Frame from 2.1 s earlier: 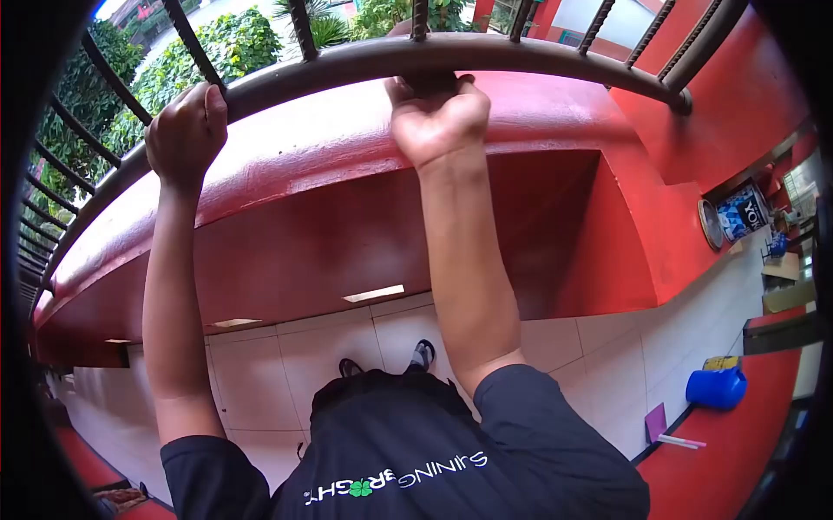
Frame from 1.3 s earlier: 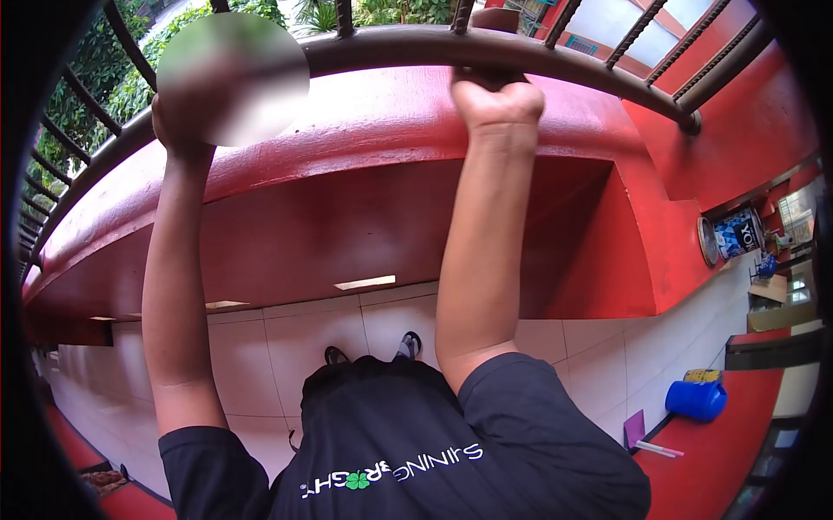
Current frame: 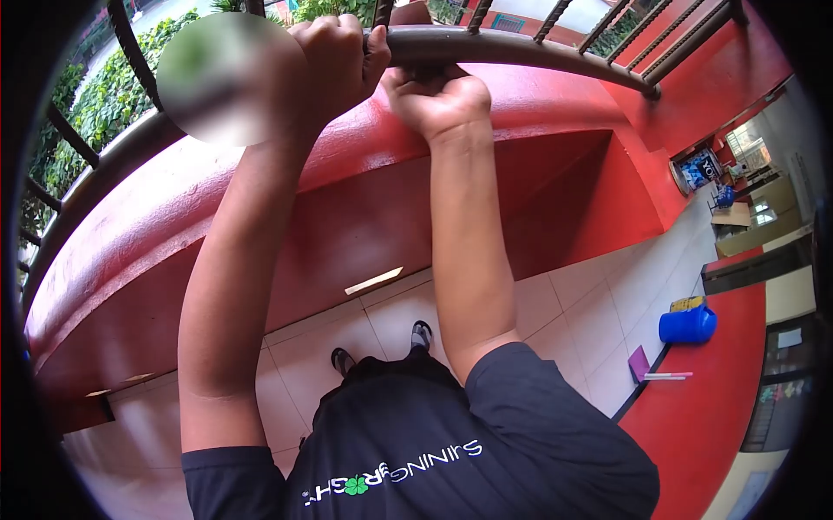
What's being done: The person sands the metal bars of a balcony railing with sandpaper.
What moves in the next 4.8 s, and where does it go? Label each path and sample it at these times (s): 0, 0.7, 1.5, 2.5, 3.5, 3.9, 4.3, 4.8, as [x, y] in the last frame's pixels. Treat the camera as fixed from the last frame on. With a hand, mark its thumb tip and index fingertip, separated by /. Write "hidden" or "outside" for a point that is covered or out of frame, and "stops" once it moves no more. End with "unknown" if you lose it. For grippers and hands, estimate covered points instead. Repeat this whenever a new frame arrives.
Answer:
brown piece of sandpaper: [422, 68] [466, 69] [446, 70] [570, 79] [619, 139] [569, 207] [590, 94] [525, 70]
left hand: [378, 32]/[336, 51] [345, 25]/outside [343, 25]/[341, 8] [310, 28]/[331, 11] [282, 35]/[294, 30] [323, 29]/[334, 26] [328, 32]/[339, 26] [349, 23]/[355, 10]
right hand: [440, 47]/[433, 20] [461, 47]/[459, 17] [458, 48]/[452, 19] [586, 74]/[580, 57] [629, 150]/[625, 140] [568, 209]/[566, 204] [601, 89]/[588, 77] [535, 59]/[518, 48]

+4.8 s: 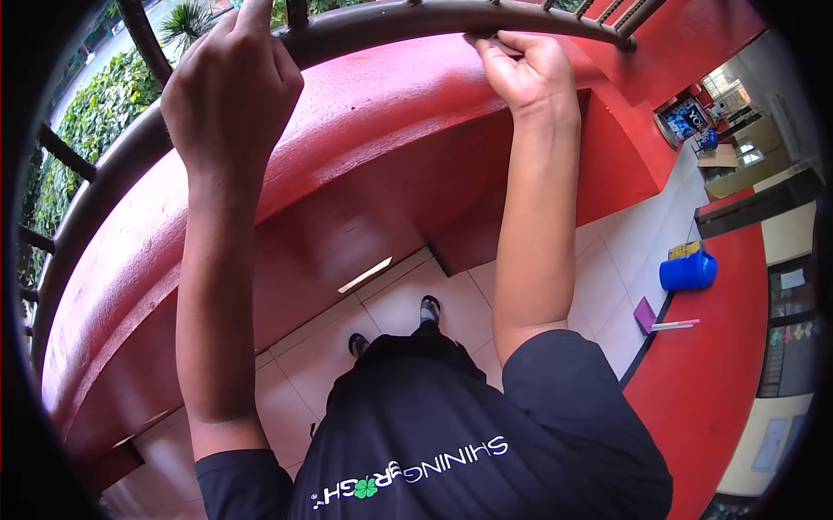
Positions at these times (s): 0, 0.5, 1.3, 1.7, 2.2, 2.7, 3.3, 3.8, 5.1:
brown piece of sandpaper: [484, 35] [438, 41] [418, 46] [356, 67] [483, 40] [522, 8] [534, 4] outside outside
left hand: [257, 26]/[264, 10] [259, 27]/[257, 26] [253, 26]/[254, 22] [257, 19]/[258, 13] [253, 25]/[258, 26] [241, 35]/[255, 28] [247, 33]/[260, 23] [112, 117]/[61, 135] [297, 64]/[259, 23]
right hand: [493, 22]/[472, 12] [453, 28]/[426, 12] [398, 42]/[382, 26] [401, 42]/[387, 23] [494, 25]/[488, 11] [516, 35]/[509, 1] [544, 38]/[526, 6] [449, 42]/outside [451, 50]/outside

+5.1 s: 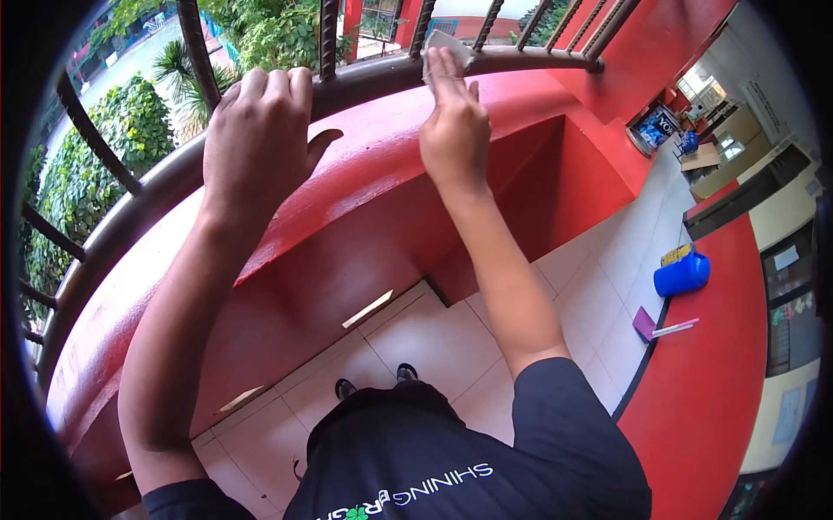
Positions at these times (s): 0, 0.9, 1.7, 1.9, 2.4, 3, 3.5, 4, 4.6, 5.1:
brown piece of sandpaper: [448, 53] [458, 47] [440, 65] [444, 59] [450, 41] [444, 42] [446, 45] [554, 104] [533, 27] [466, 35]
left hand: [328, 110]/[299, 74] [291, 98]/[288, 96] [291, 96]/[287, 95] [290, 92]/[292, 97] [291, 97]/[291, 101] [289, 99]/[291, 104] [290, 94]/[291, 102] [290, 91]/[290, 96] [294, 99]/[287, 90] [284, 98]/[294, 99]
right hand: [446, 97]/[436, 53] [465, 72]/[449, 44] [450, 105]/[427, 66] [455, 97]/[429, 62] [474, 51]/[451, 41] [463, 47]/[439, 45] [468, 52]/[441, 48] [561, 112]/[553, 101] [536, 39]/[529, 26] [447, 43]/[458, 40]

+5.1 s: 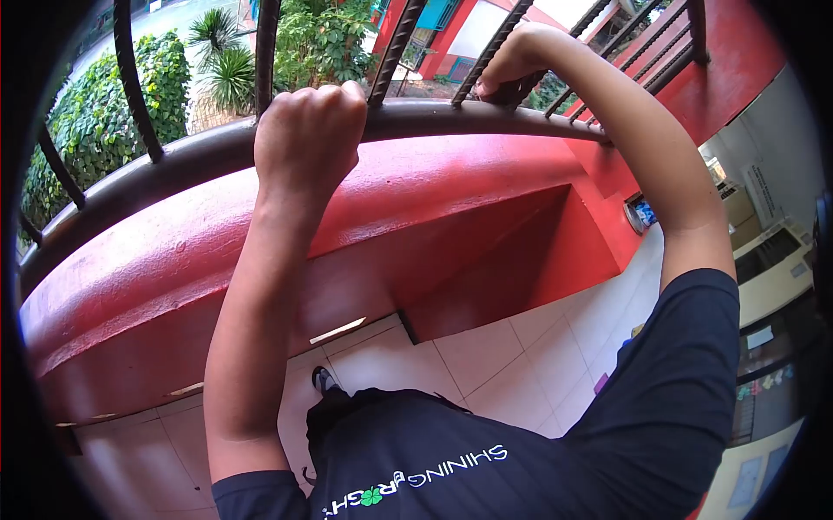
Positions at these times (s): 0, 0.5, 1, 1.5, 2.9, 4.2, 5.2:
brown piece of sandpaper: [504, 94] [505, 100] [499, 99] [482, 90] [451, 94] [464, 96] [480, 96]
right hand: [485, 97]/[494, 96] [466, 103]/[493, 100] [492, 101]/[502, 91] [458, 99]/[474, 106] [467, 101]/[475, 107] [486, 114]/[474, 103] [502, 122]/[477, 98]

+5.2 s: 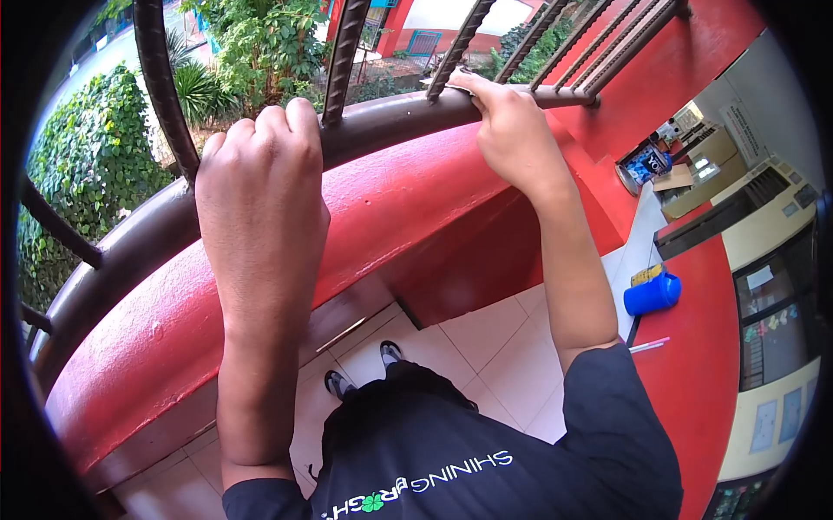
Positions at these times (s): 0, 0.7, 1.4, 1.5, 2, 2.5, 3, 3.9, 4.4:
brown piece of sandpaper: [458, 81] [448, 85] [460, 86] [460, 89] [540, 61] [419, 80] [459, 78] [478, 80] [455, 82]
left hand: [284, 148]/[291, 145] [283, 145]/[290, 144] [281, 149]/[292, 143] [280, 148]/[291, 141] [284, 160]/[295, 121] [291, 160]/[289, 113] [277, 173]/[271, 118] [276, 176]/[280, 124] [278, 178]/[275, 127]
right hand: [489, 110]/[455, 83] [495, 118]/[456, 83] [483, 114]/[450, 79] [490, 128]/[458, 95] [554, 66]/[539, 49] [424, 74]/[399, 92] [468, 87]/[457, 96] [478, 83]/[477, 94] [438, 83]/[450, 104]

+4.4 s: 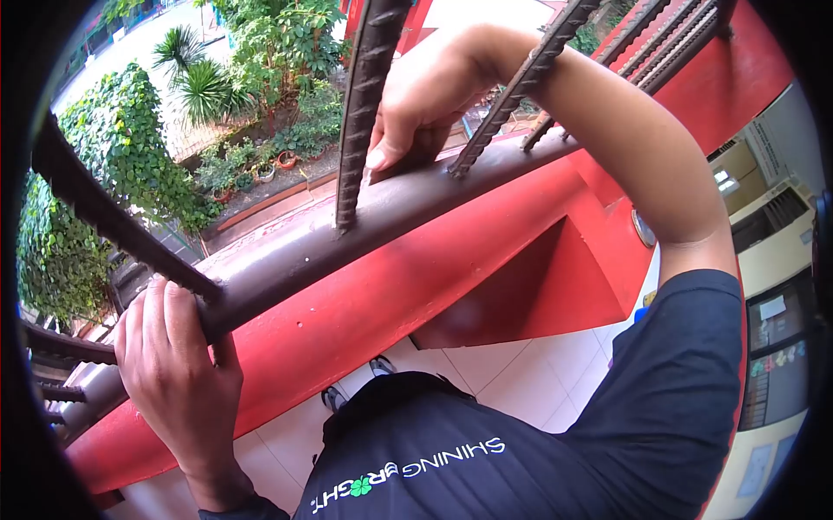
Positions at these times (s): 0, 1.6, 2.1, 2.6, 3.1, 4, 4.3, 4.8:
brown piece of sandpaper: [410, 156] hidden [496, 126] [417, 152] [413, 171] [530, 201] [512, 179] [495, 176]
left hand: [197, 323]/[174, 284] [191, 334]/[167, 275] [185, 336]/[165, 275] [193, 339]/[171, 276] [192, 334]/[168, 278] [193, 338]/[181, 296] [186, 337]/[183, 317] [186, 332]/[179, 303]
right hand: [382, 165]/[405, 186] [482, 118]/[490, 107] [462, 141]/[469, 151] [386, 154]/[396, 181] [370, 184]/[385, 217] [553, 201]/[538, 188] [561, 183]/[516, 151] [530, 169]/[501, 132]

